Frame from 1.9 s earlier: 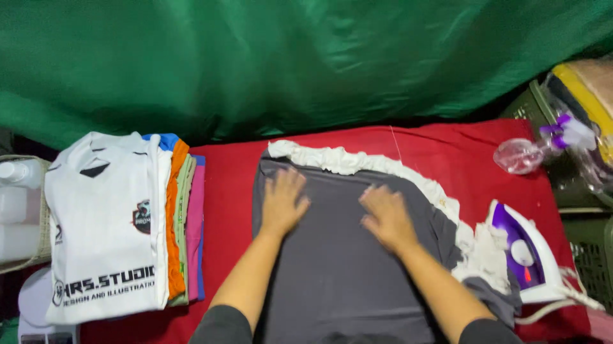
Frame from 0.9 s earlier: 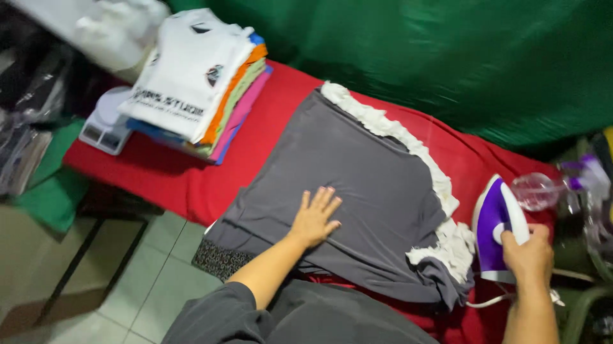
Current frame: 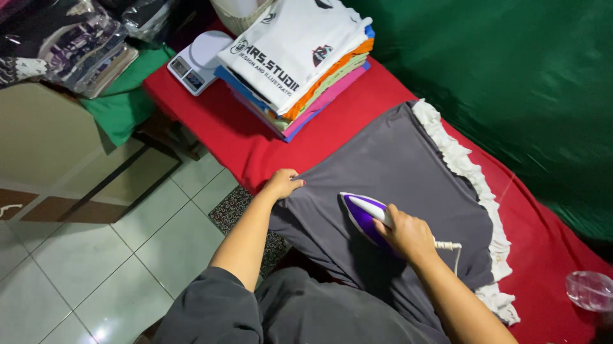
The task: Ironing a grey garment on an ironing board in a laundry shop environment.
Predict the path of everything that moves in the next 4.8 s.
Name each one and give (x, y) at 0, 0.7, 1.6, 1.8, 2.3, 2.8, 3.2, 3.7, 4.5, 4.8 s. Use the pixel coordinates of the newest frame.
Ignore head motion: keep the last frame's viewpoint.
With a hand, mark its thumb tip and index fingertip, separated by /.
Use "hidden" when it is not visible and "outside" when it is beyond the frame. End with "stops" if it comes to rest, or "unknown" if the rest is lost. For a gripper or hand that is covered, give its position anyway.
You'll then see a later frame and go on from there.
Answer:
purple and white iron: (379, 223) (349, 184) (452, 201) (457, 190) (458, 177) (442, 149) (434, 120) (421, 115) (388, 124) (373, 131)
grey garment with white ruffles: (397, 205) (386, 202) (404, 206) (408, 205) (405, 194) (404, 190) (397, 187) (396, 192) (385, 211) (382, 207)
left hand: (303, 185)/(299, 181) (292, 183)/(288, 178) (399, 129)/(404, 108) (412, 123)/(429, 104) (417, 116)/(412, 107) (414, 108)/(411, 97) (392, 113)/(386, 108) (358, 144)/(354, 143) (316, 178)/(318, 174) (317, 174)/(318, 172)
right hand: (379, 225)/(391, 217) (352, 190)/(364, 182) (448, 208)/(464, 218) (449, 202)/(467, 213) (447, 196)/(466, 204) (434, 167)/(446, 170) (428, 129)/(442, 135) (419, 117)/(432, 125) (391, 124)/(406, 130) (376, 133)/(392, 136)

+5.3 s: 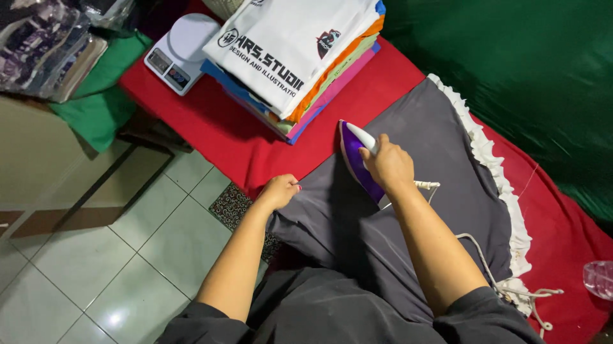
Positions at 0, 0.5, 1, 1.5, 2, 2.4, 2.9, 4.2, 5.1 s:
purple and white iron: (364, 161) (335, 187) (336, 199) (407, 244) (459, 250) (472, 244) (459, 226) (455, 172) (451, 115)
grey garment with white ruffles: (402, 205) (400, 201) (401, 201) (397, 209) (406, 217) stops
left hand: (298, 190)/(298, 186) (294, 185)/(294, 187) (292, 187)/(291, 192) (291, 185)/(290, 189) (345, 181)/(350, 176) (386, 198)/(375, 168) (384, 197)/(373, 167) (415, 117)/(416, 93) (395, 97)/(406, 90)
right hand: (364, 151)/(379, 146) (331, 181)/(345, 170) (335, 197)/(344, 181) (411, 248)/(424, 239) (459, 243)/(475, 248) (475, 239)/(491, 244) (458, 222)/(470, 222) (452, 173)/(466, 175) (449, 114)/(460, 117)

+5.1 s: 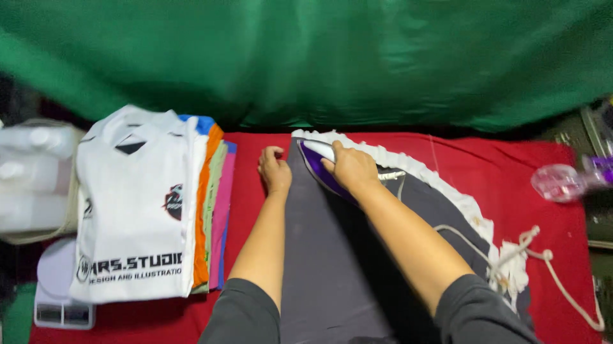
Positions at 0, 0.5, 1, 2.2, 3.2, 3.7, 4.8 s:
purple and white iron: (328, 166) (444, 229) (462, 210) (518, 210) (554, 231) stops
grey garment with white ruffles: (374, 258) (374, 258) (374, 258) (369, 264) (368, 249) (357, 232) (375, 247)
left hand: (280, 162)/(283, 152) (351, 185)/(340, 158) (349, 183)/(340, 157) (424, 333)/(427, 328) (329, 270)/(335, 263) (332, 278)/(330, 263) (307, 258)/(308, 246)
right hand: (327, 162)/(340, 153) (443, 228)/(458, 225) (456, 206)/(467, 199) (506, 196)/(522, 189) (473, 291)/(466, 277) (436, 266)/(441, 237) (492, 239)/(492, 227)

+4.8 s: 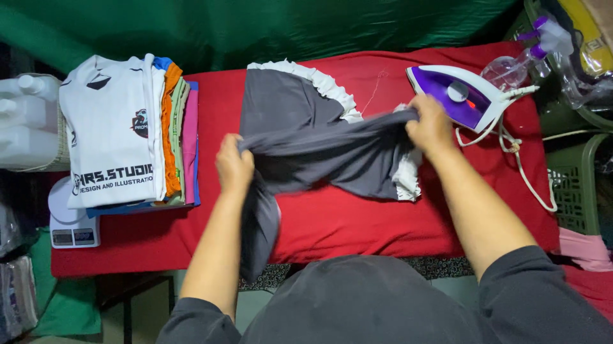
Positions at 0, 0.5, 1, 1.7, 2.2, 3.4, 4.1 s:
grey garment with white ruffles: (311, 148) (313, 146) (318, 154) (321, 131) (308, 131) (308, 135) (331, 127)
left hand: (244, 156)/(242, 145) (245, 188)/(255, 186) (234, 172)/(241, 165) (265, 165)/(248, 148) (259, 207)/(255, 199) (236, 176)/(231, 172) (231, 162)/(175, 141)
right hand: (413, 122)/(409, 110) (424, 182)/(409, 167) (423, 163)/(423, 152) (387, 170)/(389, 148) (424, 129)/(423, 122) (285, 157)/(287, 152) (302, 144)/(285, 132)

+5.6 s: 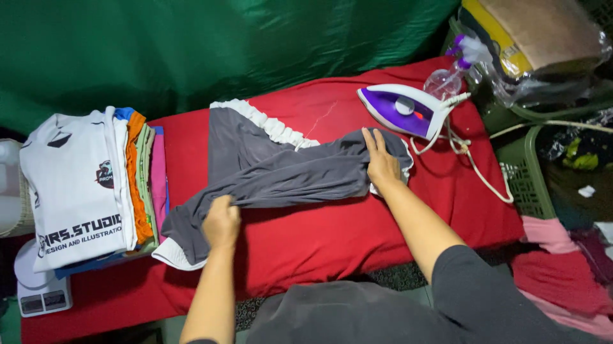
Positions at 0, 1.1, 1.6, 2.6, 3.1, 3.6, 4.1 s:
grey garment with white ruffles: (287, 172) (282, 171) (286, 187) (284, 198) (296, 199) (297, 195) (293, 188)
left hand: (230, 210)/(231, 202) (203, 250)/(203, 242) (200, 271)/(203, 260) (332, 242)/(328, 232) (267, 150)/(272, 135) (211, 127)/(214, 126) (236, 128)/(232, 112)
right hand: (376, 166)/(365, 131) (415, 178)/(406, 178) (418, 231)/(410, 225) (374, 208)/(371, 198) (360, 161)/(360, 139) (344, 121)/(345, 116) (326, 104)/(325, 94)

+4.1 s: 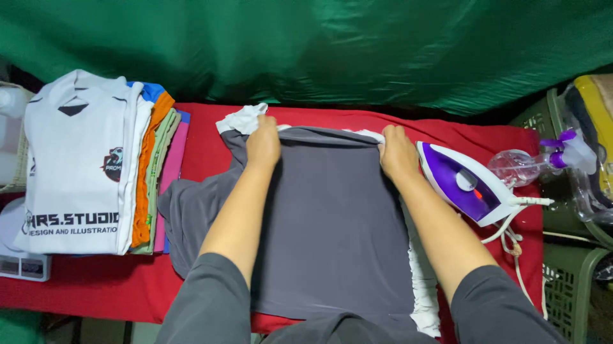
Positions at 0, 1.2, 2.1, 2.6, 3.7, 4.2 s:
purple and white iron: (466, 183) (459, 191) (369, 209) (361, 188) (383, 266) (369, 302)
grey garment with white ruffles: (316, 225) (304, 233) (304, 233) (300, 226) (302, 240) (302, 240)
left hand: (275, 142)/(275, 122) (374, 269)/(371, 245) (269, 190)/(247, 176) (258, 188)/(248, 188) (297, 272)/(275, 251) (277, 283)/(246, 276)
right hand: (381, 147)/(383, 135) (455, 186)/(468, 171) (360, 196)/(374, 186) (352, 175)/(366, 168) (376, 264)/(380, 247) (365, 300)/(368, 284)

